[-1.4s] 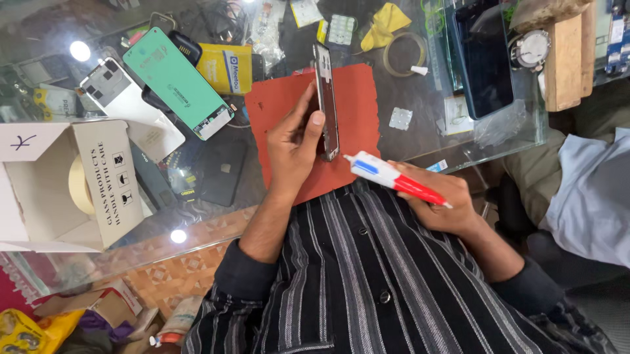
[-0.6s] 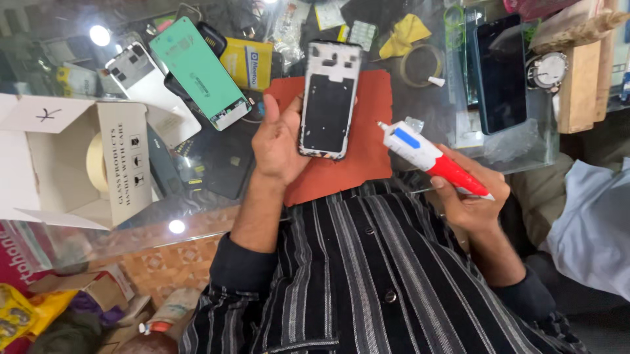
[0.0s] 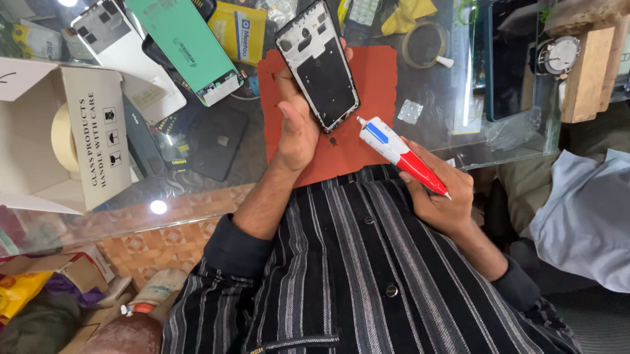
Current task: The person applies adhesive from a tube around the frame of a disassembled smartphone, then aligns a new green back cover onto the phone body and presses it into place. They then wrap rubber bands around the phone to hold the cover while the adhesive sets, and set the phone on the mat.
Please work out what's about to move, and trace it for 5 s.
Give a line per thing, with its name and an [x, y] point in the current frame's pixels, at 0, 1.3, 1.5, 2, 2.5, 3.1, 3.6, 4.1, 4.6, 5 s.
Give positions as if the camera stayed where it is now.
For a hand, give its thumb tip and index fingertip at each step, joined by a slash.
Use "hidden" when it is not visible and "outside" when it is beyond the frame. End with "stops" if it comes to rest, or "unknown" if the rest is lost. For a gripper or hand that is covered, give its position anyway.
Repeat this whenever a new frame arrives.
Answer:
black and silver smartphone frame: [318, 66] [317, 68] [318, 68] [318, 68] [318, 68] [320, 67] [319, 64] [336, 77] [354, 92] [362, 97]
red and white adhesive tube: [404, 157] [400, 154] [402, 154] [403, 153] [404, 152] [405, 150] [420, 140] [514, 106] [470, 117] [447, 114]
left hand: [282, 112]/[305, 47] [284, 114]/[306, 53] [285, 114]/[307, 55] [285, 114]/[305, 53] [284, 115]/[306, 56] [286, 113]/[307, 51] [282, 105]/[308, 53] [266, 101]/[331, 55] [287, 116]/[341, 72] [303, 121]/[348, 77]
right hand: [402, 171]/[413, 143] [400, 168]/[410, 141] [401, 168]/[412, 141] [403, 166]/[413, 139] [402, 166]/[414, 139] [403, 164]/[415, 137] [418, 154]/[434, 129] [523, 132]/[518, 100] [467, 137]/[483, 103] [442, 128]/[465, 94]

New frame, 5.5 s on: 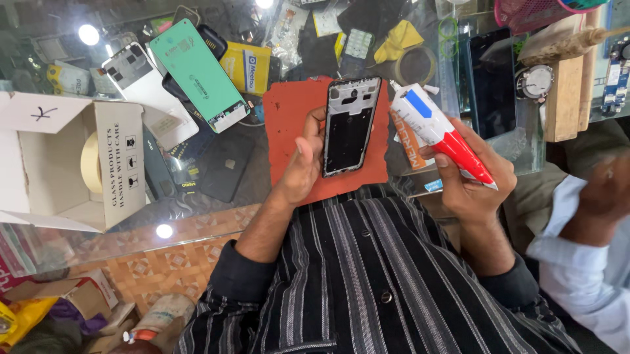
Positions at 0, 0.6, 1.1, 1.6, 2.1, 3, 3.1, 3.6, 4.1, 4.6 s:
black and silver smartphone frame: [350, 127] [338, 125] [342, 114] stops
red and white adhesive tube: [442, 136] [453, 109] [316, 120] [350, 127] [364, 162] [357, 161] [358, 158] [354, 165] [431, 66] [441, 66]
small white tube cap: hidden hidden [424, 78] [402, 87] [407, 151] [386, 160] [384, 157] [406, 146] [428, 136] [448, 126]
green and black phone cover panel: [199, 76] [199, 76] [199, 76] [199, 76] [199, 76] [199, 76] [199, 76] [199, 76] [199, 76] [190, 63]
left hand: [301, 143]/[343, 109] [331, 109]/[318, 88] [333, 103]/[333, 104] [366, 131]/[347, 123] [372, 159]/[366, 144] [361, 160]/[350, 142] [361, 157]/[349, 141] [354, 172]/[347, 164] [304, 90]/[255, 51] [235, 79]/[158, 60]
right hand: [440, 147]/[457, 118] [445, 141]/[467, 102] [411, 104]/[411, 88] [396, 93]/[402, 80] [409, 150]/[410, 138] [388, 163]/[390, 152] [386, 162]/[389, 156] [388, 171]/[399, 177] [458, 118]/[439, 138] [462, 116]/[472, 138]

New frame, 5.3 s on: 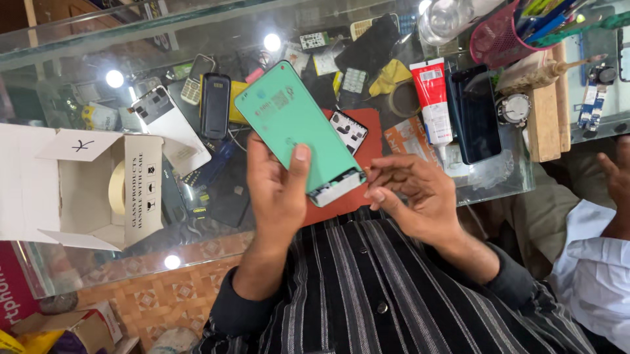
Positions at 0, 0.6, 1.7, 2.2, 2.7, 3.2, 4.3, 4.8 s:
black and silver smartphone frame: [346, 133] [346, 133] [346, 133] [346, 133] [346, 133] [346, 133] [316, 152] [321, 149]
green and black phone cover panel: [300, 133] [317, 140] [303, 148] [343, 123] [347, 119] [379, 150] [397, 142] [438, 107]
left hand: [302, 150]/[287, 125] [360, 185]/[298, 136] [365, 175]/[294, 147] [351, 186]/[336, 128] [352, 191]/[324, 125] [356, 203]/[339, 144] [289, 193]/[273, 160] [325, 187]/[278, 151]
right hand: [377, 191]/[377, 162] [391, 178]/[404, 159] [373, 187]/[381, 176] [388, 170]/[387, 144] [377, 179]/[384, 142] [384, 164]/[371, 158] [406, 149]/[395, 143] [437, 123]/[423, 108]

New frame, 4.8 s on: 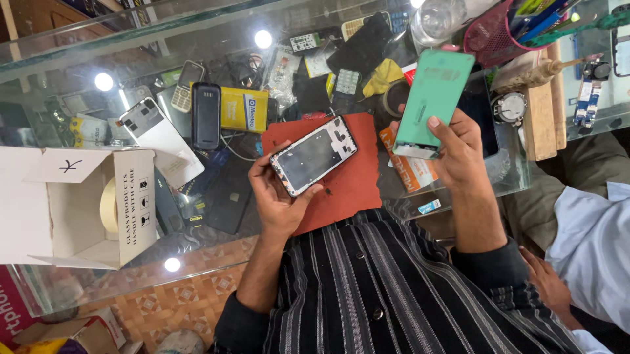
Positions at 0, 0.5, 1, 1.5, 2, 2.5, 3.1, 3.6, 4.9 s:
black and silver smartphone frame: [314, 155] [311, 150] [295, 154] [292, 157] [302, 168] [328, 194] [327, 189] [326, 187] [330, 205]
green and black phone cover panel: [433, 104] [424, 111] [422, 117] [426, 109] [440, 120] [399, 162] [382, 165] [380, 167] [368, 196]
left hand: [321, 188]/[273, 154] [322, 178]/[269, 138] [301, 176]/[249, 129] [294, 180]/[246, 133] [289, 195]/[257, 131] [315, 236]/[290, 137] [327, 230]/[296, 135] [328, 227]/[297, 133] [366, 242]/[345, 152]
right hand: [432, 119]/[417, 105] [461, 171]/[416, 92] [455, 186]/[414, 98] [414, 171]/[399, 109] [467, 149]/[420, 100] [384, 216]/[408, 130] [374, 217]/[400, 131] [371, 218]/[398, 132] [375, 242]/[371, 161]

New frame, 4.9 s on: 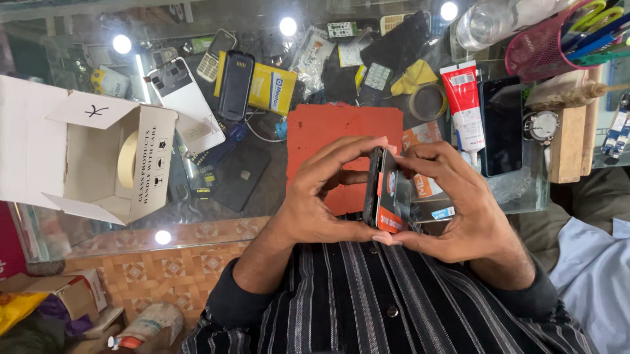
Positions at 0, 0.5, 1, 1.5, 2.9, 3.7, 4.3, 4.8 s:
black and silver smartphone frame: [372, 189] [379, 198] [379, 204] [385, 206] [356, 164] [370, 170] [369, 174] [371, 177]
green and black phone cover panel: [392, 192] [392, 199] [393, 205] [389, 205] [358, 159] [372, 166] [376, 173] [378, 175]
left hand: [384, 237]/[378, 143] [388, 246]/[384, 152] [387, 247]/[385, 156] [384, 252]/[380, 155] [320, 143]/[335, 109] [372, 187]/[338, 108] [389, 206]/[351, 127] [393, 203]/[357, 132]
right hand: [390, 240]/[400, 158] [391, 245]/[403, 182] [391, 247]/[399, 188] [389, 252]/[390, 190] [397, 207]/[411, 196] [398, 272]/[394, 182] [395, 272]/[388, 196] [377, 262]/[384, 199]

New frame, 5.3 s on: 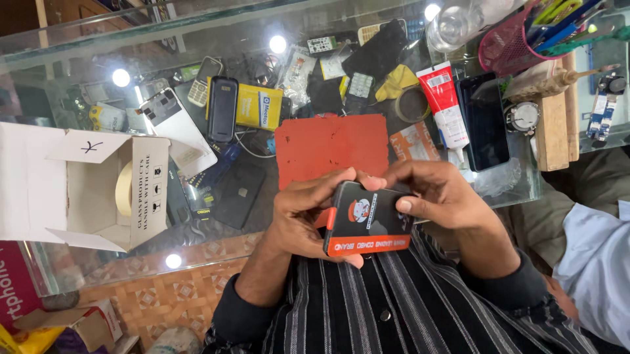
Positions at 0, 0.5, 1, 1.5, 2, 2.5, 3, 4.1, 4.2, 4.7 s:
black and silver smartphone frame: [368, 220] [390, 196] [393, 204] [366, 189] [368, 202] [378, 222] [366, 198] [381, 200] [381, 201] [368, 218]
green and black phone cover panel: [369, 218] [390, 200] [393, 208] [365, 192] [367, 208] [379, 227] [366, 203] [381, 204] [381, 204] [365, 227]
left hand: [359, 266]/[353, 164] [351, 202]/[357, 175] [355, 228]/[351, 193] [323, 190]/[319, 176] [324, 213]/[320, 196] [340, 236]/[333, 219] [320, 209]/[315, 192] [363, 215]/[359, 184] [357, 205]/[359, 187] [350, 218]/[355, 206]
right hand: [400, 201]/[386, 184] [413, 202]/[425, 188] [412, 209]/[426, 196] [455, 205]/[442, 167] [443, 207]/[446, 195] [457, 218]/[451, 193] [482, 214]/[444, 171] [382, 206]/[392, 191] [378, 206]/[388, 190] [390, 226]/[403, 207]

